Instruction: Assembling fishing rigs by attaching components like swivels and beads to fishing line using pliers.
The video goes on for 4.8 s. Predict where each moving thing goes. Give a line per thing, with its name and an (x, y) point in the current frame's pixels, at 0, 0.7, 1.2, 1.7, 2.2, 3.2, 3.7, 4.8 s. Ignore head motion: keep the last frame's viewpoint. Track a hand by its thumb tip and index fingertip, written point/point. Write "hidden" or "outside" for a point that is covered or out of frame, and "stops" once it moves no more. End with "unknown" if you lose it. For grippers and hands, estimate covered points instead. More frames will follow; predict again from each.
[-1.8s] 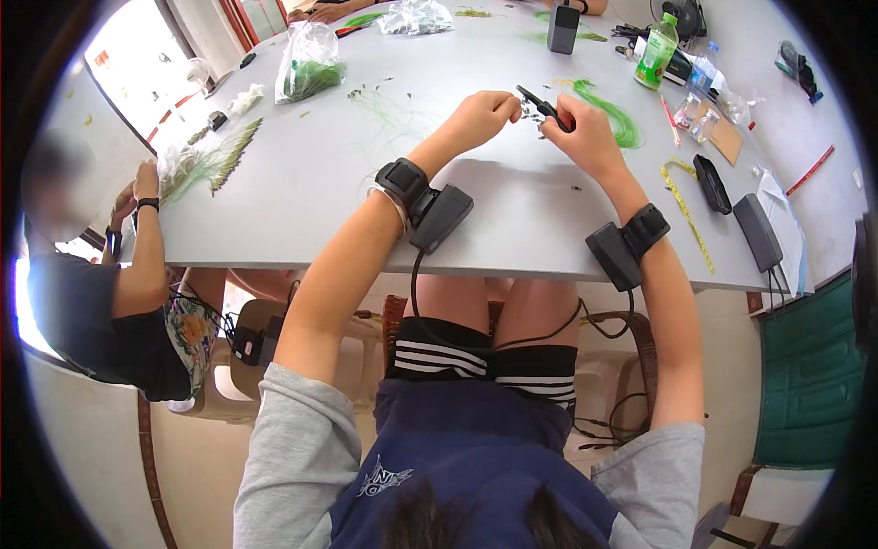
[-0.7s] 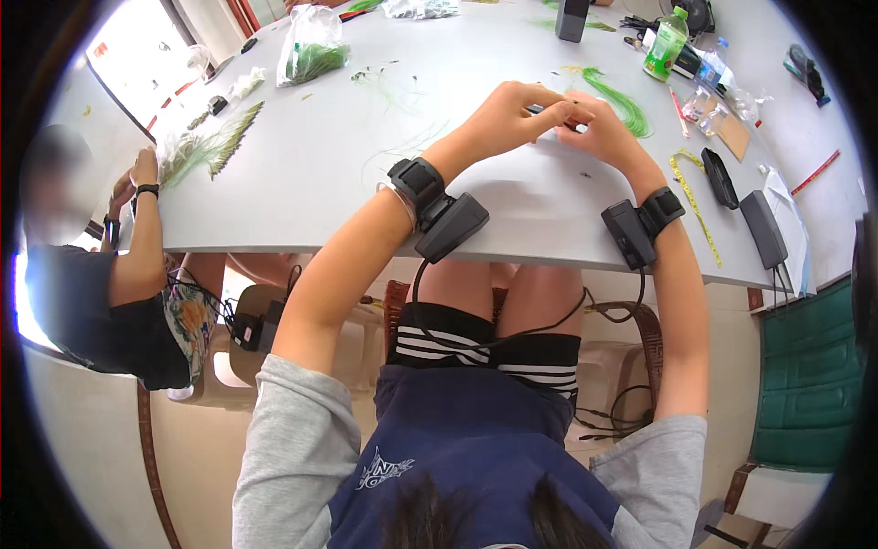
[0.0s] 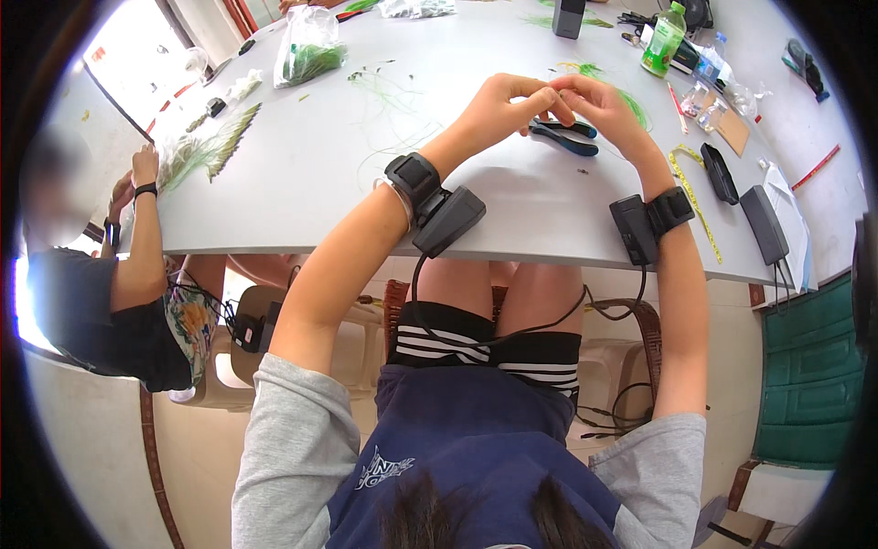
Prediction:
green fishing line with swivel: (557, 93) (553, 100) (550, 100) (553, 104) (549, 106) (550, 110) (548, 110) (527, 81)
left hand: (555, 96)/(564, 117) (540, 91)/(547, 108) (549, 104)/(545, 92) (545, 101)/(547, 95) (546, 108)/(543, 99) (549, 111)/(548, 104) (545, 115)/(542, 103) (526, 77)/(519, 75)
right hand: (560, 105)/(550, 95) (565, 90)/(560, 93) (556, 99)/(557, 105) (559, 101)/(561, 115) (552, 105)/(555, 112) (552, 112)/(559, 129) (555, 109)/(560, 112) (561, 98)/(570, 101)

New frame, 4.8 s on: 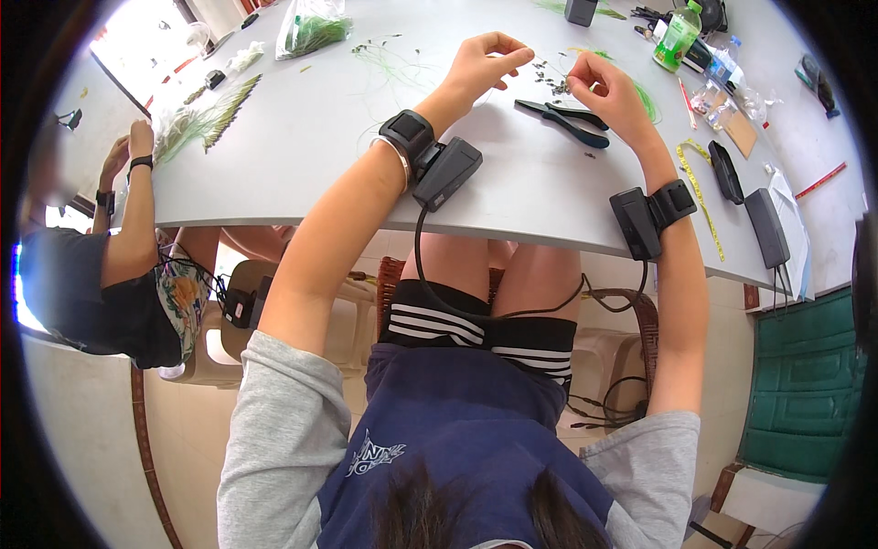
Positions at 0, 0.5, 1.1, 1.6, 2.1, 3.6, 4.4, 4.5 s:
green fishing line with swivel: (536, 60) (521, 51) (427, 28) (373, 23) (393, 65) hidden hidden hidden
left hand: (536, 56)/(528, 55) (517, 46)/(510, 49) (422, 16)/(418, 20) (368, 10)/(371, 11) (551, 103)/(544, 90) (389, 37)/(354, 40) (544, 86)/(549, 78) (546, 86)/(551, 79)
right hand: (571, 81)/(579, 84) (574, 82)/(583, 86) (574, 88)/(581, 89) (584, 94)/(590, 94) (568, 99)/(573, 96) (602, 69)/(590, 78) (587, 95)/(586, 91) (584, 96)/(585, 92)

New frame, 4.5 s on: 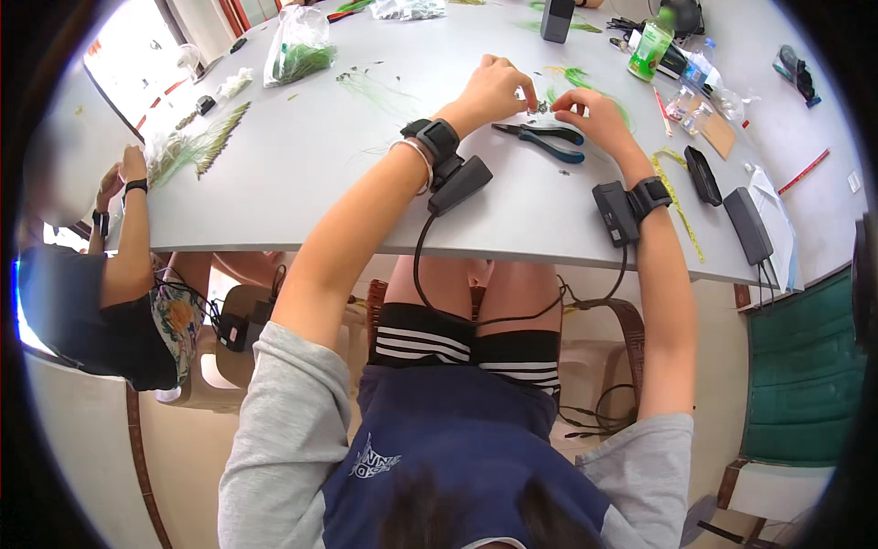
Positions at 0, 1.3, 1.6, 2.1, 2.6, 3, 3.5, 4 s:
small metal swivel: (532, 108) (539, 81) (540, 84) (545, 92) (549, 98) (549, 99) (543, 100) (552, 100)
left hand: (524, 107)/(528, 100) (538, 79)/(538, 85) (539, 83)/(539, 86) (544, 92)/(542, 92) (551, 100)/(545, 94) (549, 99)/(545, 94) (549, 101)/(542, 101) (548, 102)/(550, 100)
right hand: (561, 114)/(561, 110) (557, 92)/(553, 94) (558, 91)/(554, 94) (551, 93)/(550, 97) (551, 97)/(550, 100) (551, 98)/(549, 101) (549, 95)/(547, 94) (561, 85)/(561, 90)

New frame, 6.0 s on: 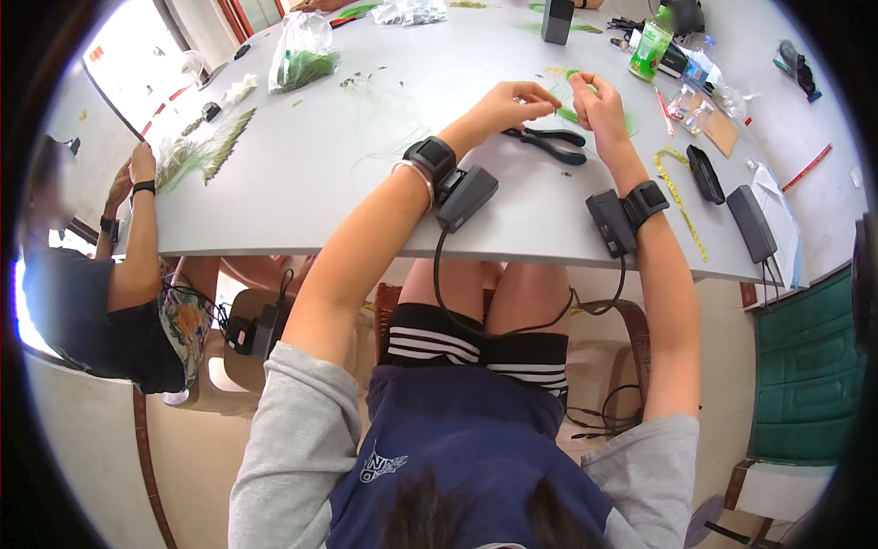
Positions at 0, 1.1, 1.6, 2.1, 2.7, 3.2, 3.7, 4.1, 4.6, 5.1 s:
green fishing line strand: (567, 91) (544, 98) (548, 96) (547, 99) (557, 93) (557, 93) (544, 92) (554, 90) (563, 78) (561, 84)
small metal swivel: (558, 106) (533, 93) (547, 107) (546, 109) (553, 100) (546, 100) (541, 96) (549, 96) hidden hidden
left hand: (553, 108)/(556, 107) (532, 88)/(528, 91) (548, 109)/(543, 106) (544, 110)/(538, 108) (550, 101)/(553, 102) (543, 104)/(543, 101) (539, 99)/(541, 95) (544, 97)/(548, 97) (545, 82)/(558, 79) (555, 107)/(552, 98)
right hand: (573, 78)/(568, 81) (560, 91)/(552, 101) (555, 94)/(555, 96) (554, 99)/(554, 97) (561, 88)/(569, 94) (574, 80)/(565, 91) (550, 98)/(549, 98) (560, 86)/(567, 94) (568, 78)/(573, 86) (566, 76)/(568, 84)

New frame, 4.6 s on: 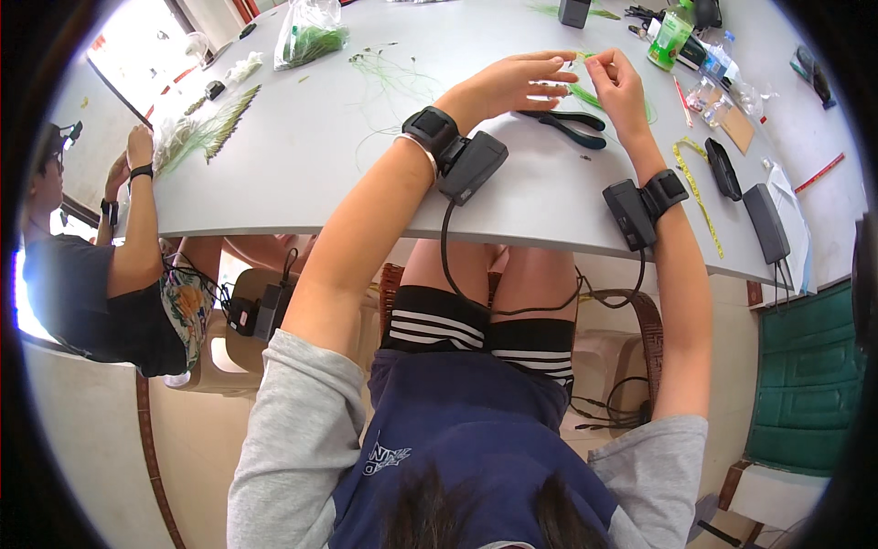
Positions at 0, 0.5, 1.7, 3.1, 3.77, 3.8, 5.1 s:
green fishing line strand: (582, 59) (579, 66) (578, 63) (580, 52) (569, 53) (570, 53) (563, 67)
left hand: (564, 62)/(577, 60) (573, 89)/(569, 79) (566, 68)/(572, 69) (536, 28)/(576, 42) (554, 50)/(559, 74) (555, 51)/(559, 73) (558, 64)/(565, 64)
right hand: (587, 59)/(591, 68) (585, 58)/(587, 66) (588, 62)/(594, 72) (590, 58)/(590, 62) (589, 57)/(591, 65) (589, 58)/(591, 65) (553, 81)/(558, 90)

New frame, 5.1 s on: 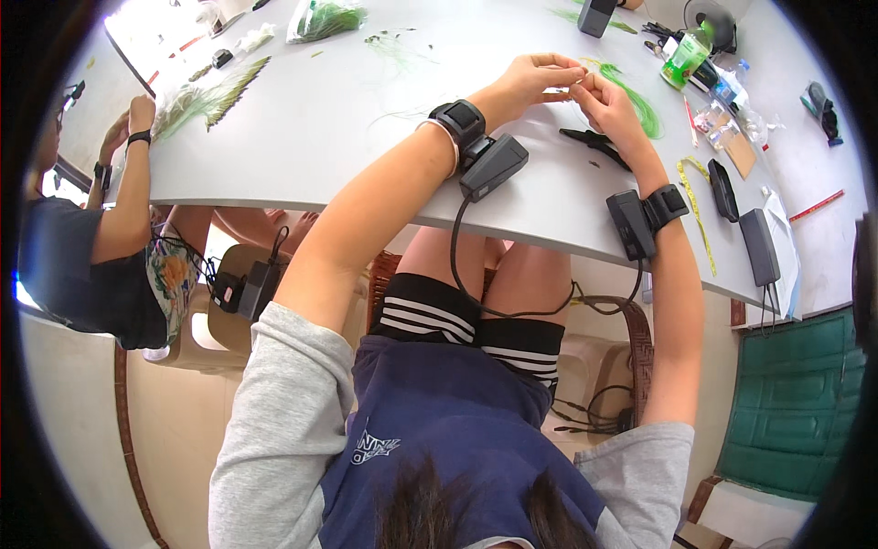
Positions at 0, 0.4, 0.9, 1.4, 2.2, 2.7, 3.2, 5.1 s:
green fishing line strand: (583, 74) (591, 74) (592, 70) (588, 72) (577, 92) (577, 91) (582, 87) (575, 83)
left hand: (579, 70)/(585, 72) (586, 75)/(585, 77) (580, 69)/(589, 77) (585, 75)/(586, 80) (577, 101)/(570, 98) (576, 101)/(570, 98) (582, 90)/(577, 94) (575, 83)/(570, 83)
right hand: (572, 87)/(575, 96) (596, 73)/(594, 81) (600, 71)/(597, 72) (599, 71)/(592, 69) (580, 94)/(583, 90) (584, 91)/(585, 88) (586, 85)/(588, 83) (589, 91)/(582, 79)

